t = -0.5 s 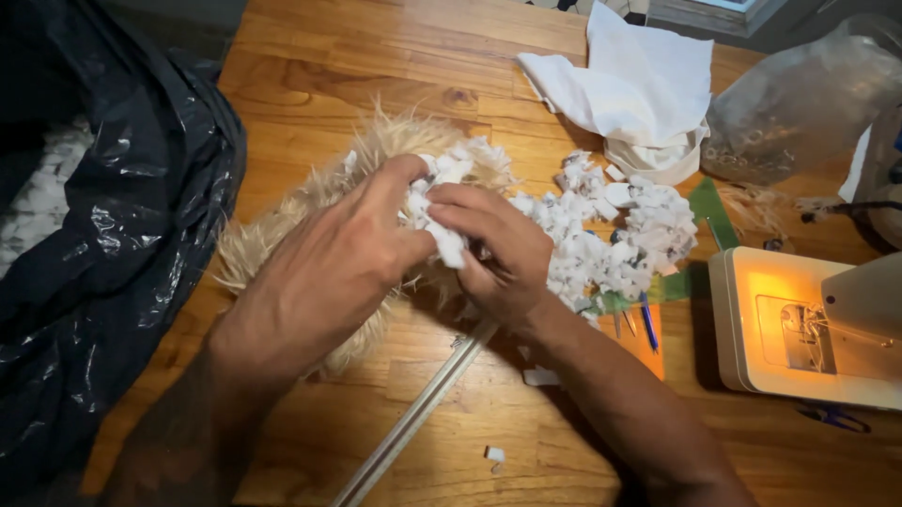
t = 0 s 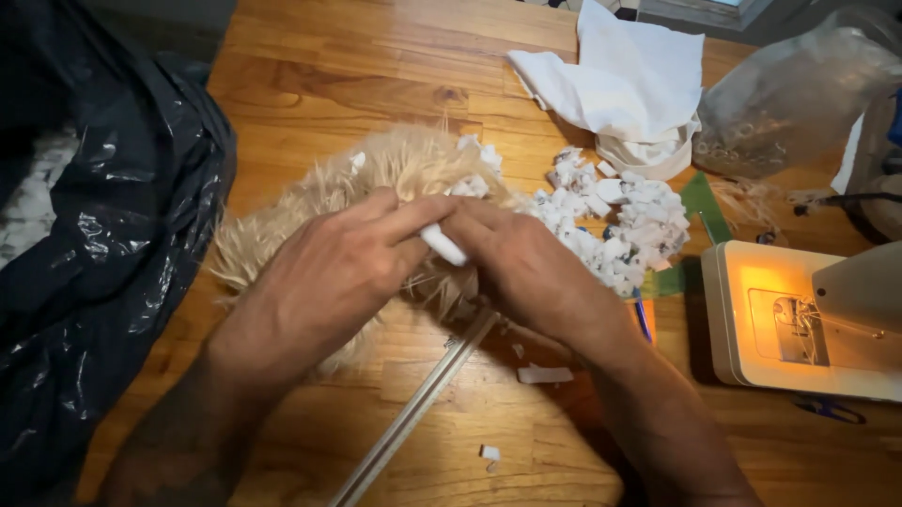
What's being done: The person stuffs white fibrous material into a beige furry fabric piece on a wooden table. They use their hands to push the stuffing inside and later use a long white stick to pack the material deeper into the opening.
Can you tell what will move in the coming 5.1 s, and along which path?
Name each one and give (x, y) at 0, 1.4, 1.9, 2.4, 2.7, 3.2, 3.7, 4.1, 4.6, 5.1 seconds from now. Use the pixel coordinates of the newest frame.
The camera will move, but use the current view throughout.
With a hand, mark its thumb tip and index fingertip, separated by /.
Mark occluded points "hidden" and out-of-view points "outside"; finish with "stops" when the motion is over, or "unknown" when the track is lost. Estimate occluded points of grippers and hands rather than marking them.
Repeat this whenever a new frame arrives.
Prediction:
beige furry fabric piece: (369, 225) (369, 231) (371, 233) (371, 235) (385, 237) (372, 245) (374, 251) (377, 250) (366, 254) (345, 260)
handful of white stuffing: (441, 242) (438, 243) (433, 235) (445, 242) (418, 220) hidden hidden hidden (422, 226) hidden
left hand: (399, 284)/(419, 253) (412, 265)/(443, 250) (409, 268)/(406, 255) (397, 265)/(417, 255) (431, 263)/(402, 241) (404, 214)/(383, 215) (403, 227)/(387, 216) (434, 228)/(408, 221) (424, 260)/(429, 204) (388, 246)/(421, 204)
right hand: (451, 254)/(423, 222) (449, 251)/(456, 208) (446, 247)/(442, 226) (477, 248)/(480, 227) (488, 225)/(495, 213) (493, 214)/(503, 203) (500, 204)/(511, 200) (499, 212)/(508, 210) (507, 255)/(478, 216) (460, 290)/(420, 235)

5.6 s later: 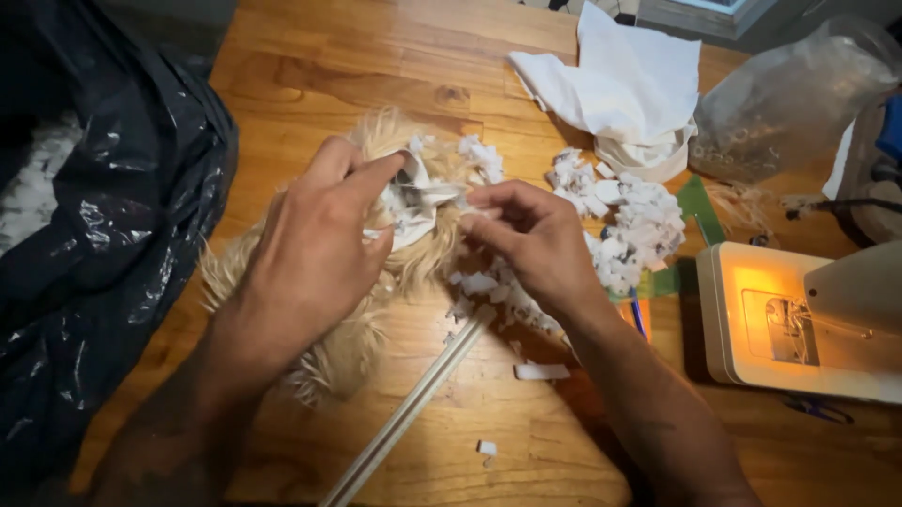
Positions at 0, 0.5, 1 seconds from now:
left hand: (386, 234)/(405, 157) (376, 225)/(386, 146) (358, 206)/(349, 121)
right hand: (462, 227)/(466, 200) (436, 196)/(445, 175) (422, 229)/(454, 187)

